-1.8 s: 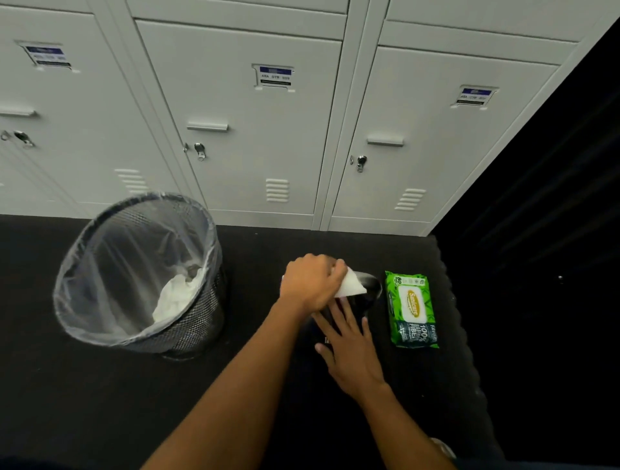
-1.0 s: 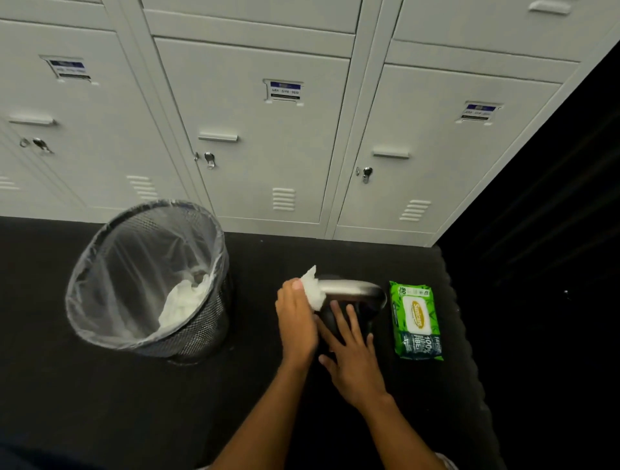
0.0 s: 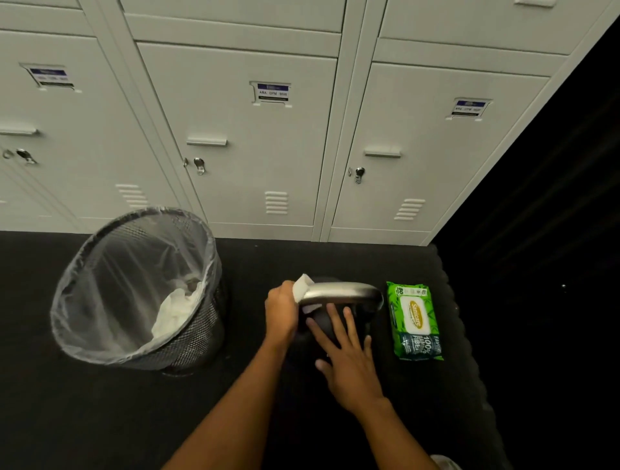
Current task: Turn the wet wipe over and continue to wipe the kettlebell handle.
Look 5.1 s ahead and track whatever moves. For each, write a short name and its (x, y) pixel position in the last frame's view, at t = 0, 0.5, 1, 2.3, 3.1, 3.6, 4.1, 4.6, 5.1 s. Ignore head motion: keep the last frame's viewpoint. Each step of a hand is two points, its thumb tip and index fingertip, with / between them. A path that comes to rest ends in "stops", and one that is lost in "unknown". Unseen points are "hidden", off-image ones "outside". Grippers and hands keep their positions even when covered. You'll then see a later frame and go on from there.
white wet wipe: (303, 288) (351, 284) (358, 291) (365, 301) (311, 289) (296, 284) (313, 293) (331, 292) (370, 289)
left hand: (291, 287)/(304, 292) (339, 298)/(344, 280) (364, 300)/(359, 265) (356, 287)/(352, 286) (299, 280)/(312, 292) (289, 285)/(286, 279) (307, 281)/(316, 289) (321, 283)/(324, 279) (364, 277)/(356, 283)
right hand: (321, 360)/(310, 317) (320, 364)/(318, 321) (325, 361)/(324, 316) (319, 361)/(315, 334) (316, 362)/(308, 321) stops

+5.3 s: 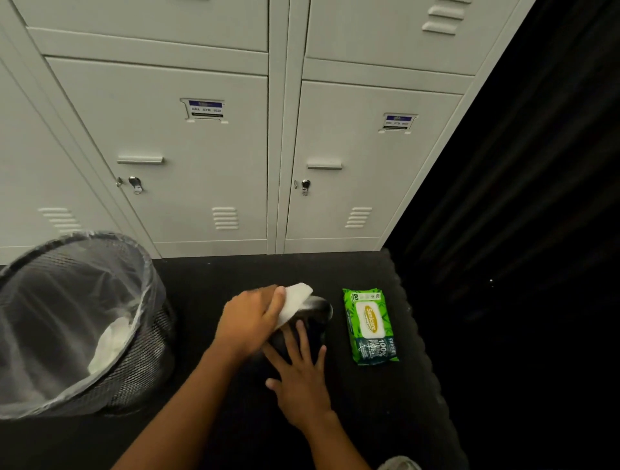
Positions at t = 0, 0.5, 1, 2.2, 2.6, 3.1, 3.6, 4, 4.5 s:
white wet wipe: (294, 299) (268, 294) (274, 312) (256, 319) (294, 309) (287, 311) (250, 323) (269, 314) (258, 317)
left hand: (281, 284)/(283, 297) (261, 297)/(261, 289) (253, 298)/(271, 291) (239, 310)/(254, 300) (285, 280)/(294, 289) (274, 301)/(282, 283) (242, 309)/(254, 313) (261, 293)/(268, 307) (247, 300)/(258, 307)

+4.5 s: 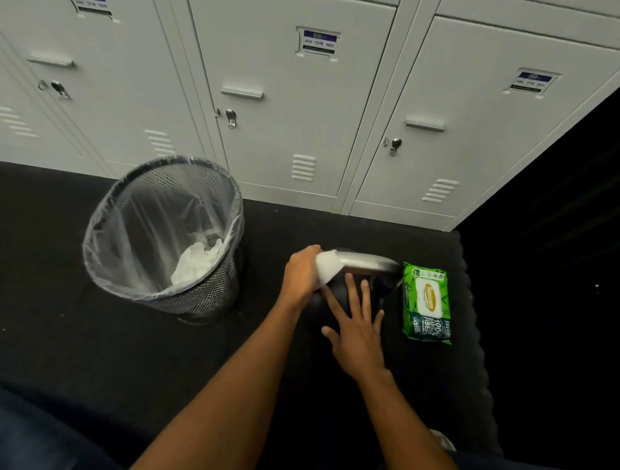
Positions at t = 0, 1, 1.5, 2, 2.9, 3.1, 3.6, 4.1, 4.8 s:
white wet wipe: (328, 266) (356, 268) (381, 271) (389, 268) (376, 267) (327, 262) (369, 266) (364, 267) (332, 265)
left hand: (321, 249)/(330, 257) (339, 260)/(343, 239) (372, 263)/(379, 240) (387, 269)/(398, 247) (368, 259)/(368, 227) (396, 271)/(390, 248) (366, 244)/(357, 223) (342, 246)/(346, 254) (309, 252)/(324, 267)
right hand: (326, 328)/(325, 284) (325, 327)/(328, 287) (325, 325)/(328, 293) (328, 326)/(336, 294) (327, 325)/(333, 291) (328, 320)/(335, 292) (326, 325)/(328, 297) (324, 326)/(328, 287) (325, 327)/(326, 283)

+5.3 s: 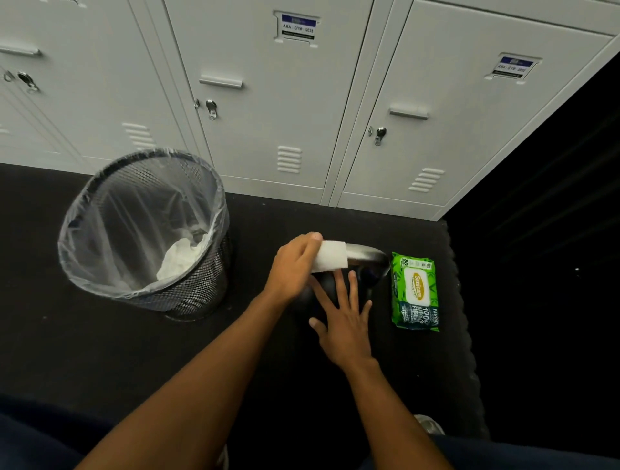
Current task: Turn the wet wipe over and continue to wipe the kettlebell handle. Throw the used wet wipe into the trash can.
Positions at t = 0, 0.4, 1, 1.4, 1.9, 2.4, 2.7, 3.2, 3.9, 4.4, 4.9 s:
white wet wipe: (329, 256) (327, 257) (358, 247) (341, 243) (332, 238) (333, 248) (299, 253) (295, 255) (352, 172) hidden hidden
left hand: (317, 236)/(325, 251) (312, 266)/(320, 230) (352, 248)/(350, 234) (332, 246)/(335, 227) (327, 240)/(327, 231) (333, 249)/(336, 230) (297, 245)/(309, 251) (294, 250)/(309, 256) (361, 142)/(367, 164) unknown
right hand: (313, 320)/(314, 276) (315, 315)/(315, 272) (310, 320)/(311, 283) (312, 319)/(311, 279) (311, 321)/(310, 277) (309, 321)/(311, 278) (312, 322)/(309, 273) (311, 321)/(308, 273) (356, 219)/(355, 194) unknown

